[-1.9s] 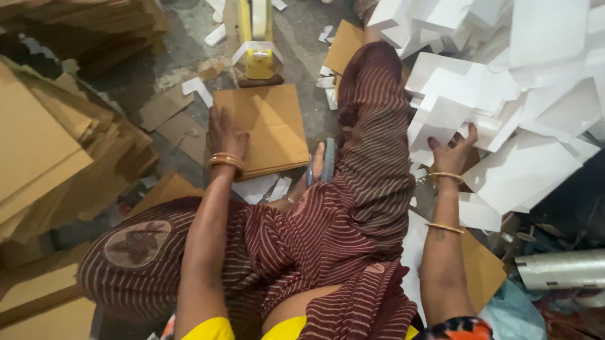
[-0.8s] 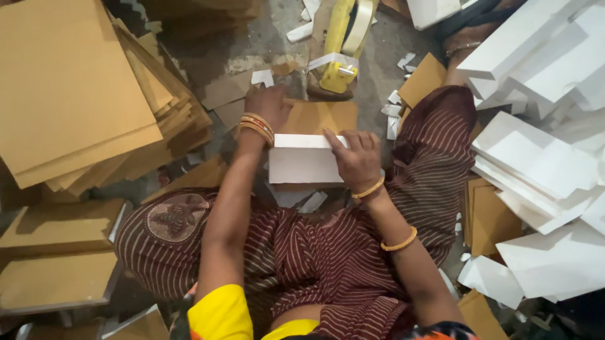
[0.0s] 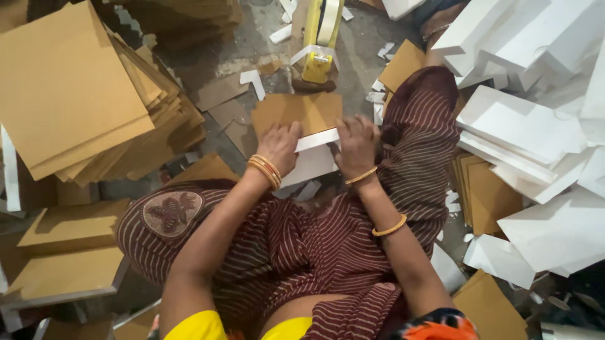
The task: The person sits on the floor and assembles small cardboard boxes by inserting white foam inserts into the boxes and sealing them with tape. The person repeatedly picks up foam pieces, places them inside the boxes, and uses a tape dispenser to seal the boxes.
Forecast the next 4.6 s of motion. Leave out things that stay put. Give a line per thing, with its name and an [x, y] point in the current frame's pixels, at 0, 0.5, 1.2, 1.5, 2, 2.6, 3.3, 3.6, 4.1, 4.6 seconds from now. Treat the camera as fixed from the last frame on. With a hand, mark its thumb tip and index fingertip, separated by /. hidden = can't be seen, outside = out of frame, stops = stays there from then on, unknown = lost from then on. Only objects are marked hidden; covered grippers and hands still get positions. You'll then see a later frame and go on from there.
white folded box insert: [310, 156] [318, 143] [318, 148] [317, 153] [317, 149] [312, 154] [312, 150] [316, 146] [316, 142] [318, 141]
small brown cardboard sheet: hidden hidden [484, 201] [481, 213] [473, 209] [465, 212] [443, 209] [447, 210] [454, 207] [457, 212]
thin stack of brown cardboard sheets: [488, 194] [488, 194] [488, 194] [489, 212] [482, 209] [472, 212] [442, 239] [442, 239] [457, 213] [458, 216]
left hand: [294, 147]/[299, 129] [299, 136]/[299, 113] [299, 140]/[295, 122] [299, 144]/[295, 126] [300, 140]/[295, 122] [295, 145]/[290, 127] [293, 142]/[287, 124] [294, 140]/[290, 120] [298, 135]/[293, 119] [301, 133]/[297, 115]
right hand: [331, 143]/[337, 119] [333, 128]/[343, 103] [491, 206]/[498, 206] [490, 204]/[501, 201] [471, 204]/[504, 197] [467, 195]/[497, 181] [435, 218]/[462, 199] [446, 220]/[470, 204] [435, 217]/[446, 203] [432, 216]/[437, 205]

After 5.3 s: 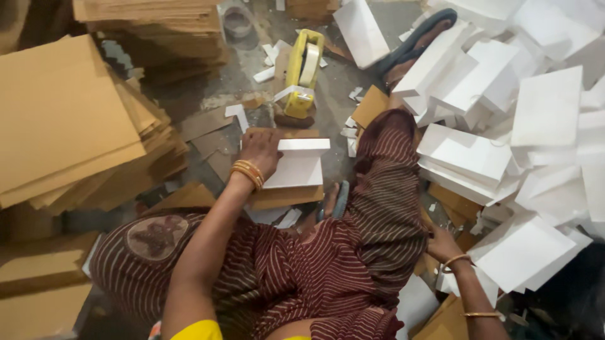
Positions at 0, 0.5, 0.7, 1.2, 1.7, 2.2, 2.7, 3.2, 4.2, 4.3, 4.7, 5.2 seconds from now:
white folded box insert: [297, 161] [296, 162] [293, 150] [301, 147] [298, 156] [295, 148] [296, 149] [286, 154] [300, 155] stops
small brown cardboard sheet: [427, 227] [463, 180] [324, 188] [298, 177] [296, 187] [292, 177] [288, 179] [285, 179] [297, 180] stops
left hand: [280, 154]/[278, 134] [284, 156]/[281, 138] [285, 158]/[283, 142] [285, 157]/[288, 143] [283, 162]/[287, 143] [273, 154]/[285, 141] [285, 159]/[284, 143] [283, 153]/[283, 145] [282, 165]/[269, 148] [283, 165]/[269, 148] [282, 167]/[271, 152] [281, 165]/[268, 146]
right hand: [416, 234]/[419, 222] [455, 220]/[462, 203] [336, 211]/[329, 198] [297, 205]/[289, 189] [330, 179]/[318, 163] [309, 175]/[297, 146] [300, 170]/[291, 153] [292, 160]/[286, 140] [319, 168]/[343, 135] [318, 167]/[348, 134] [320, 171]/[333, 151] [315, 169]/[327, 159]

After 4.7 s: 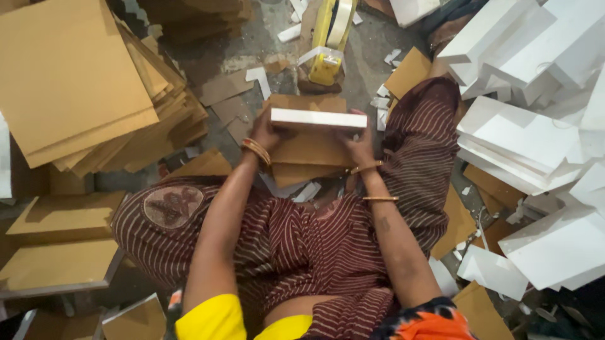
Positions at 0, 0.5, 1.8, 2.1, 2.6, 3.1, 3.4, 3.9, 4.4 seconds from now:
white folded box insert: [319, 119] [318, 114] [309, 112] [309, 108] [308, 108] [308, 108] [311, 103] stops
small brown cardboard sheet: [311, 146] [310, 143] [312, 137] [313, 133] stops
yellow tape dispenser: [332, 36] [332, 36] [332, 36] [332, 23] [332, 25] stops
left hand: [297, 132]/[286, 115] [296, 130]/[282, 108] [297, 119]/[298, 103] [294, 112]/[296, 98] [296, 116]/[299, 96] [296, 112]/[300, 96] stops
right hand: [338, 136]/[354, 115] [332, 134]/[346, 123] [345, 72]/[354, 59] [332, 85]/[351, 50] [336, 81]/[346, 46] [346, 55]/[344, 42] [337, 40]/[336, 45] [338, 121]/[337, 121] [344, 120]/[350, 115]

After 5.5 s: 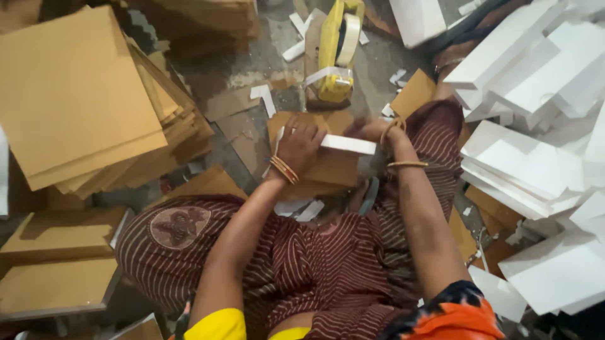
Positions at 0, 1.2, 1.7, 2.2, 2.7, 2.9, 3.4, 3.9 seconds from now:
white folded box insert: [331, 143] [312, 126] [343, 138] [365, 125] [369, 132] [368, 131] [367, 132] [366, 140]
small brown cardboard sheet: [329, 167] [309, 152] [337, 163] [351, 153] [360, 159] [359, 159] [355, 158] [354, 163]
left hand: [317, 144]/[322, 131] [275, 130]/[280, 116] [302, 146]/[306, 127] [328, 135]/[327, 119] [340, 143]/[335, 125] [342, 140]/[334, 124] [327, 144]/[327, 119] [323, 147]/[325, 127]
right hand: [354, 139]/[350, 135] [344, 129]/[344, 118] [352, 76]/[350, 78] [341, 145]/[339, 142] [337, 150]/[334, 147] [335, 153]/[333, 150] [359, 108]/[359, 106] [340, 123]/[340, 115]

